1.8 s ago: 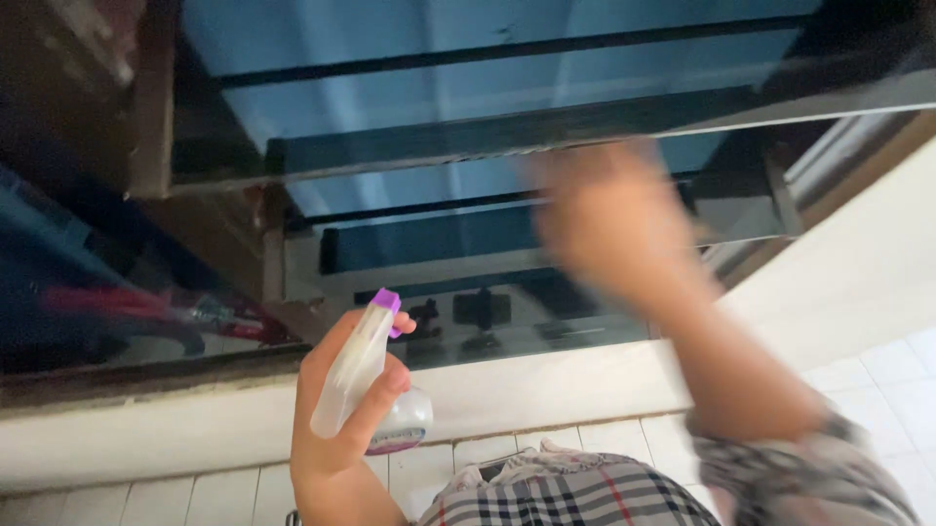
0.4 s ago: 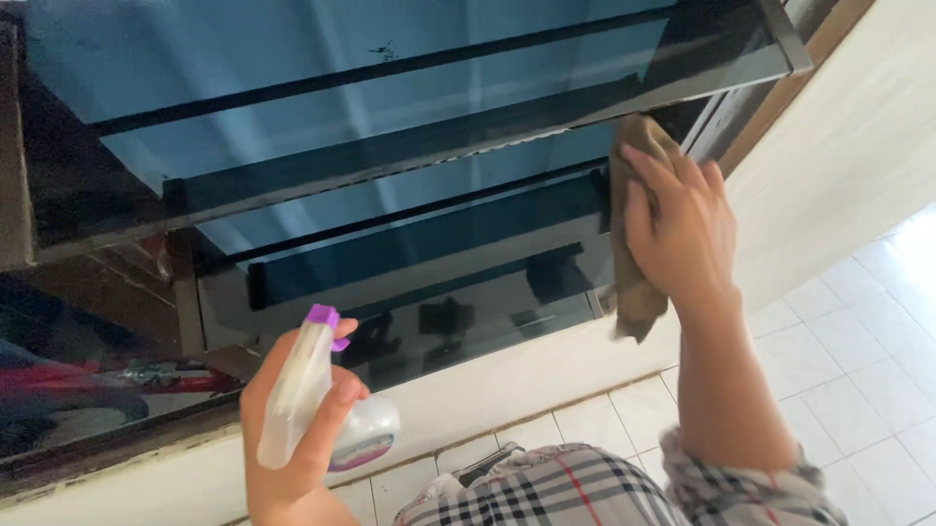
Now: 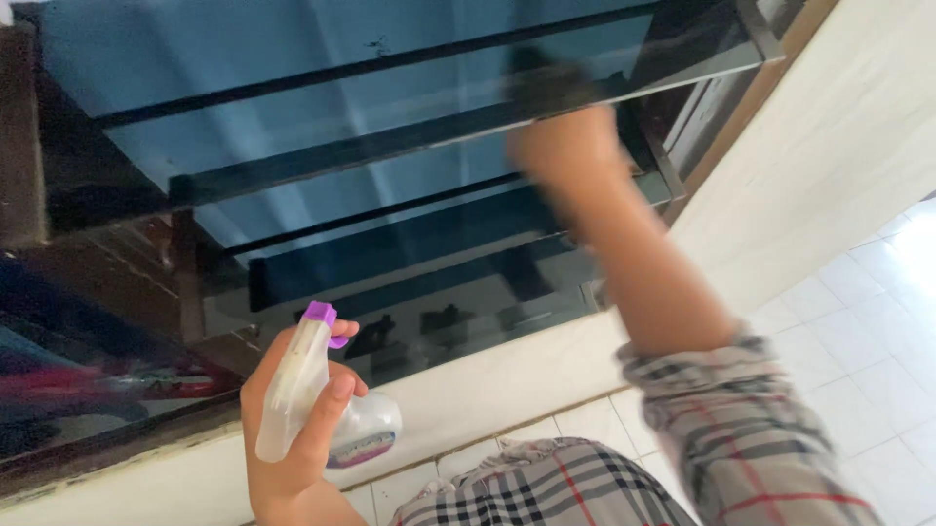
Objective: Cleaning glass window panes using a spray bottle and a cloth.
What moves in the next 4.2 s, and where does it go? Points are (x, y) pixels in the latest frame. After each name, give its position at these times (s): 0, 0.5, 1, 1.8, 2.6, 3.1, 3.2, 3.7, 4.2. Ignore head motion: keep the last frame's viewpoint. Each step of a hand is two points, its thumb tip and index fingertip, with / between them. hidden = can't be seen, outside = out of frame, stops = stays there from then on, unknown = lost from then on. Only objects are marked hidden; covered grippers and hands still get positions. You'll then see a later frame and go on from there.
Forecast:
clear spray bottle with purple nozzle: (325, 399) (344, 372) (315, 373) (249, 433) (228, 438) (312, 377) (321, 379) (337, 375) (322, 395)
brown cleaning cloth: (548, 91) (582, 237) (387, 227) (251, 274) (251, 288) (579, 210) (493, 208) (536, 206) (604, 215)
left hand: (351, 372)/(340, 323) (367, 345)/(356, 294) (338, 350)/(331, 300) (257, 417)/(250, 359) (235, 415)/(223, 367) (342, 352)/(331, 302) (354, 354)/(341, 303) (361, 346)/(350, 298) (349, 370)/(335, 323)
right hand: (522, 113)/(527, 111) (552, 161)/(539, 130) (376, 280)/(335, 233) (250, 333)/(193, 316) (244, 342)/(183, 310) (567, 192)/(550, 162) (480, 227)/(458, 193) (515, 100)/(522, 102) (573, 119)/(565, 107)

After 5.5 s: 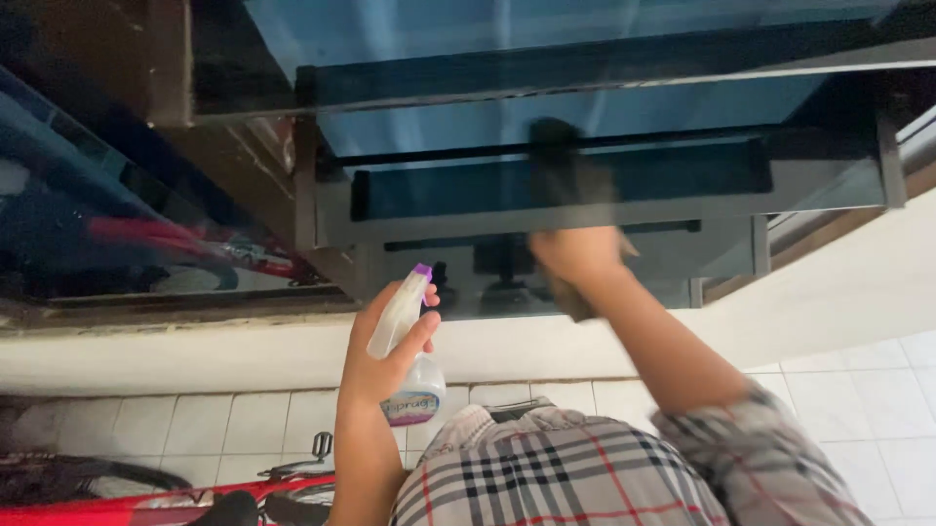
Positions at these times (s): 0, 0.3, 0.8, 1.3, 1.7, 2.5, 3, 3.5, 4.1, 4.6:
clear spray bottle with purple nozzle: (408, 351) (396, 365) (451, 342) (471, 332) (527, 325) (428, 344) (402, 368) (386, 361) (380, 362) (420, 353)
brown cleaning cloth: (567, 234) (443, 269) (691, 292) (534, 257) (729, 270) (623, 266) (456, 256) (469, 210) (575, 232) (526, 285)
left hand: (435, 318)/(431, 291) (420, 341)/(419, 302) (485, 320)/(485, 292) (502, 312)/(503, 284) (573, 313)/(573, 284) (457, 311)/(456, 287) (435, 338)/(435, 312) (393, 316)/(393, 293) (387, 325)/(385, 295) (443, 326)/(445, 303)
right hand: (539, 225)/(543, 179) (380, 276)/(362, 248) (696, 257)/(715, 218) (510, 255)/(509, 236) (705, 294)/(709, 239) (602, 238)/(599, 199) (455, 301)/(421, 262) (436, 231)/(444, 216) (554, 220)/(557, 210) (470, 275)/(446, 241)

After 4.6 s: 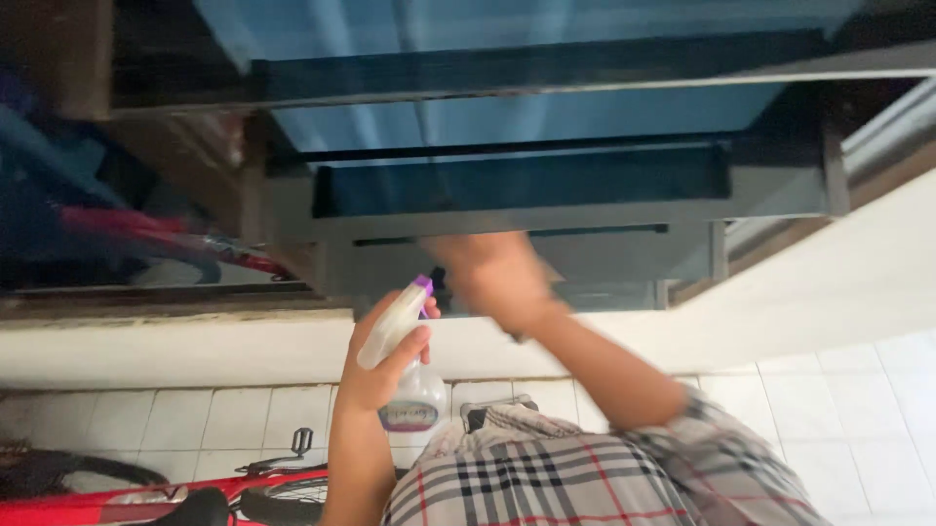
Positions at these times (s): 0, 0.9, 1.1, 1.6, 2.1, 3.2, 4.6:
clear spray bottle with purple nozzle: (404, 359) (427, 346) (437, 353) (404, 363) (382, 371) (417, 362) (415, 365)
brown cleaning cloth: (512, 285) (538, 231) (625, 258) (444, 273) (458, 324) (671, 328) (502, 304)
left hand: (428, 331)/(429, 306) (448, 317)/(451, 289) (459, 325)/(463, 301) (411, 328)/(413, 290) (388, 334)/(390, 303) (437, 328)/(442, 304) (434, 306)/(427, 307)
right hand: (454, 277)/(428, 242) (525, 216)/(535, 184) (631, 204)/(643, 176) (436, 308)/(418, 285) (435, 269)/(439, 253) (664, 254)/(635, 269) (474, 265)/(481, 226)

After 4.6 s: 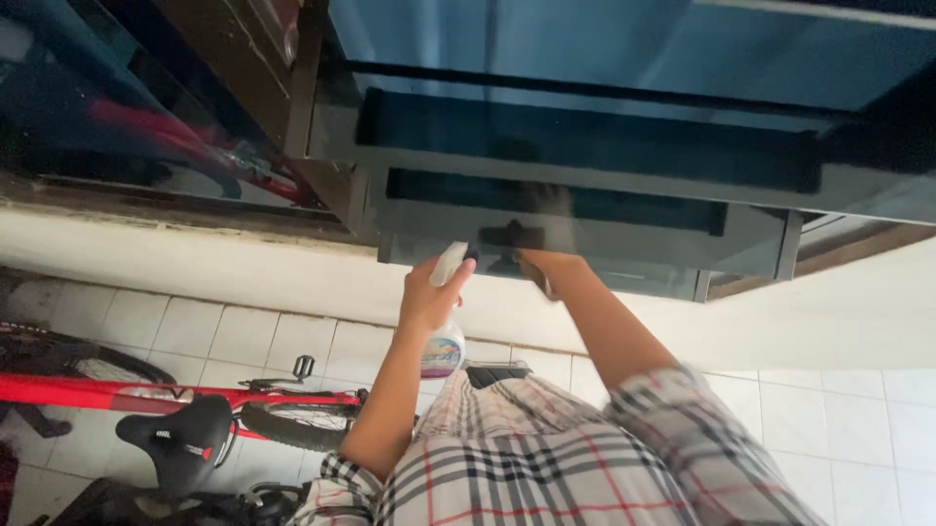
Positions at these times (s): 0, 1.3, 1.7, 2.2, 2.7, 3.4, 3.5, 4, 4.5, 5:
clear spray bottle with purple nozzle: (443, 319) (466, 319) (524, 307) (564, 303) (557, 298) (469, 300) (462, 299) (448, 318) (410, 309) (384, 310)
brown cleaning cloth: (538, 273) hidden (674, 304) (604, 285) (724, 389) (501, 209) (555, 222) (533, 153) (590, 241) (449, 224)
left hand: (473, 263)/(464, 262) (497, 300)/(492, 282) (562, 305)/(558, 285) (603, 309)/(602, 284) (593, 304)/(596, 278) (495, 301)/(501, 260) (488, 299)/(495, 257) (477, 320)/(481, 283) (425, 302)/(431, 258) (395, 295)/(399, 250)
right hand: (517, 227)/(532, 187) (462, 251)/(466, 239) (690, 257)/(702, 244) (600, 251)/(612, 210) (717, 341)/(713, 300) (478, 254)/(446, 209) (549, 257)/(532, 217) (495, 181)/(501, 170) (542, 212)/(528, 187) (419, 262)/(392, 233)

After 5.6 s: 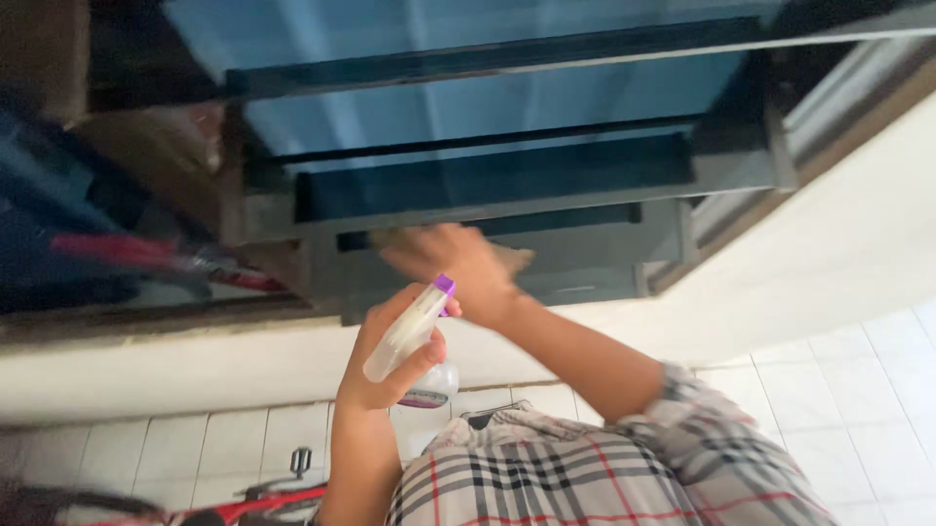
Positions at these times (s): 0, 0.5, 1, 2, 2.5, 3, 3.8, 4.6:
clear spray bottle with purple nozzle: (417, 349) (405, 337) (352, 322) (315, 339) (385, 333) (441, 331) (448, 361) (436, 376)
brown cleaning cloth: (461, 254) (688, 341) (588, 126) (317, 166) (713, 176) (659, 168) (615, 270) (546, 241)
left hand: (447, 349)/(451, 310) (442, 335)/(446, 277) (366, 266)/(378, 226) (319, 338)/(340, 272) (402, 330)/(415, 279) (469, 323)/(474, 281) (473, 366)/(477, 316) (463, 379)/(481, 309)
right hand: (419, 282)/(391, 253) (675, 312)/(638, 269) (528, 96)/(530, 95) (302, 227)/(239, 176) (675, 176)/(661, 114) (649, 113)/(660, 85) (595, 208)/(592, 191) (524, 280)/(496, 269)

